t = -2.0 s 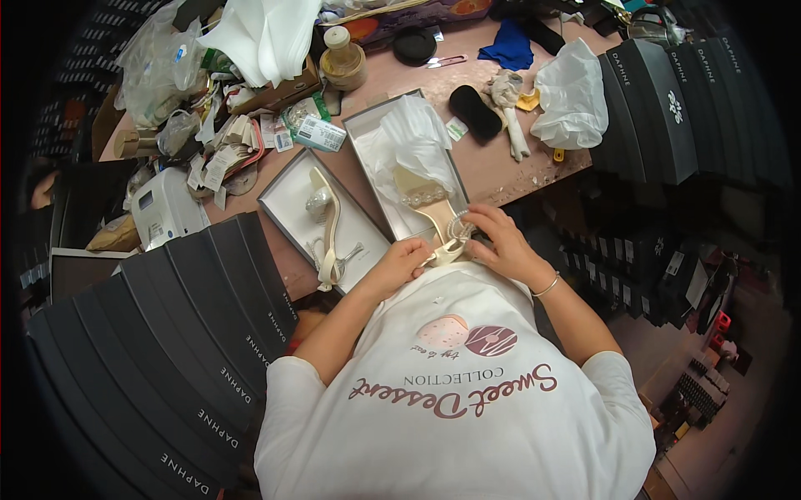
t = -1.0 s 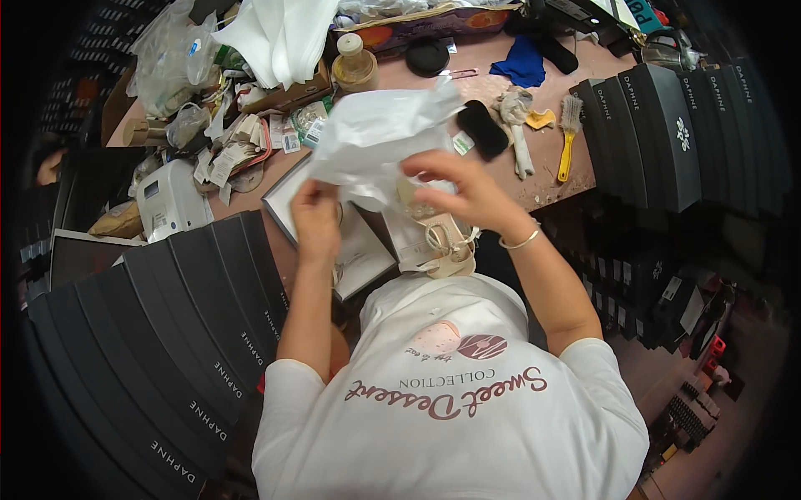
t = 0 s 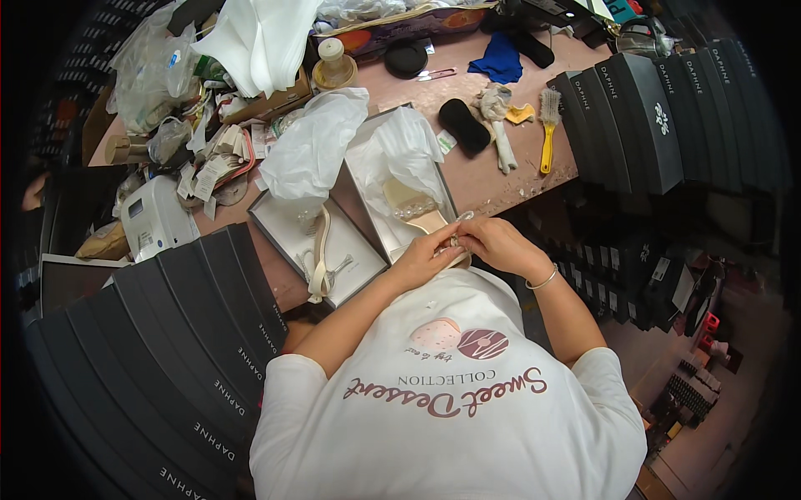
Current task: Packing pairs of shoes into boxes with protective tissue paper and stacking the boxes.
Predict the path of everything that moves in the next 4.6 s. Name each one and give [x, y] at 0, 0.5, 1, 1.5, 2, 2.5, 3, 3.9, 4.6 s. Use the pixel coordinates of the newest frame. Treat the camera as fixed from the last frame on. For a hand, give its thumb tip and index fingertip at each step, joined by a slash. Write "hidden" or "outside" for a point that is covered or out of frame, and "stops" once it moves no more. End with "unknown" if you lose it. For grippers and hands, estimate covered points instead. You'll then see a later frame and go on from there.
left hand: [460, 250]/[463, 226] [453, 249]/[453, 237] [446, 259]/[446, 240] [447, 264]/[449, 231] [443, 242]/[448, 225] [452, 249]/[457, 237] [442, 247]/[445, 239] [449, 259]/[464, 242] [458, 257]/[458, 249]
right hand: [463, 240]/[466, 235] [481, 238]/[483, 232] [482, 236]/[485, 231] [481, 228]/[485, 223] [439, 234]/[441, 230] [455, 287]/[442, 269] [468, 297]/[466, 289] [467, 305]/[459, 293] [468, 274]/[472, 266]

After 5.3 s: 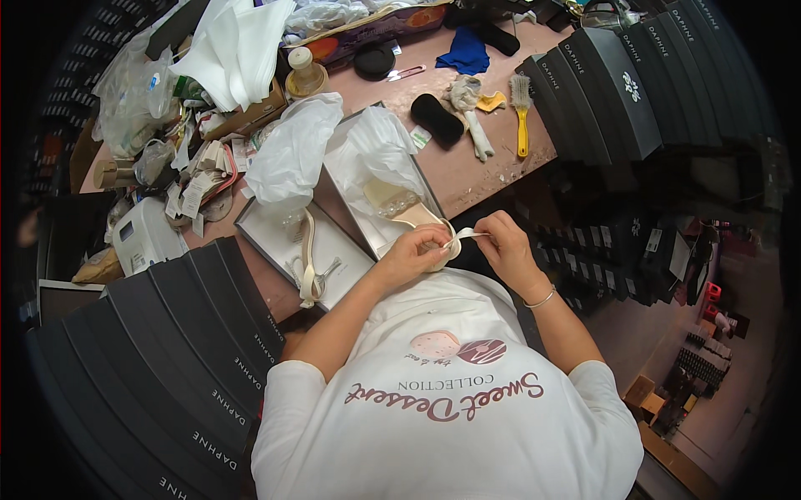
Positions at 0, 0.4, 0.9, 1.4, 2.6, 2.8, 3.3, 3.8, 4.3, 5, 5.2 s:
left hand: [445, 253]/[449, 247] [448, 255]/[452, 249] [452, 239]/[455, 242] [438, 234]/[445, 242] [414, 230]/[421, 224] [423, 240]/[429, 224] [426, 246]/[429, 223] [426, 246]/[426, 221] [421, 247]/[427, 235] stops
right hand: [481, 236]/[480, 230] [477, 224]/[472, 218] [482, 219]/[487, 211] [492, 221]/[496, 215] [424, 356]/[408, 348] [423, 358]/[408, 350] [433, 346]/[412, 329] [433, 248]/[437, 248] [433, 258]/[435, 257] [434, 256]/[440, 249] [430, 256]/[435, 248]

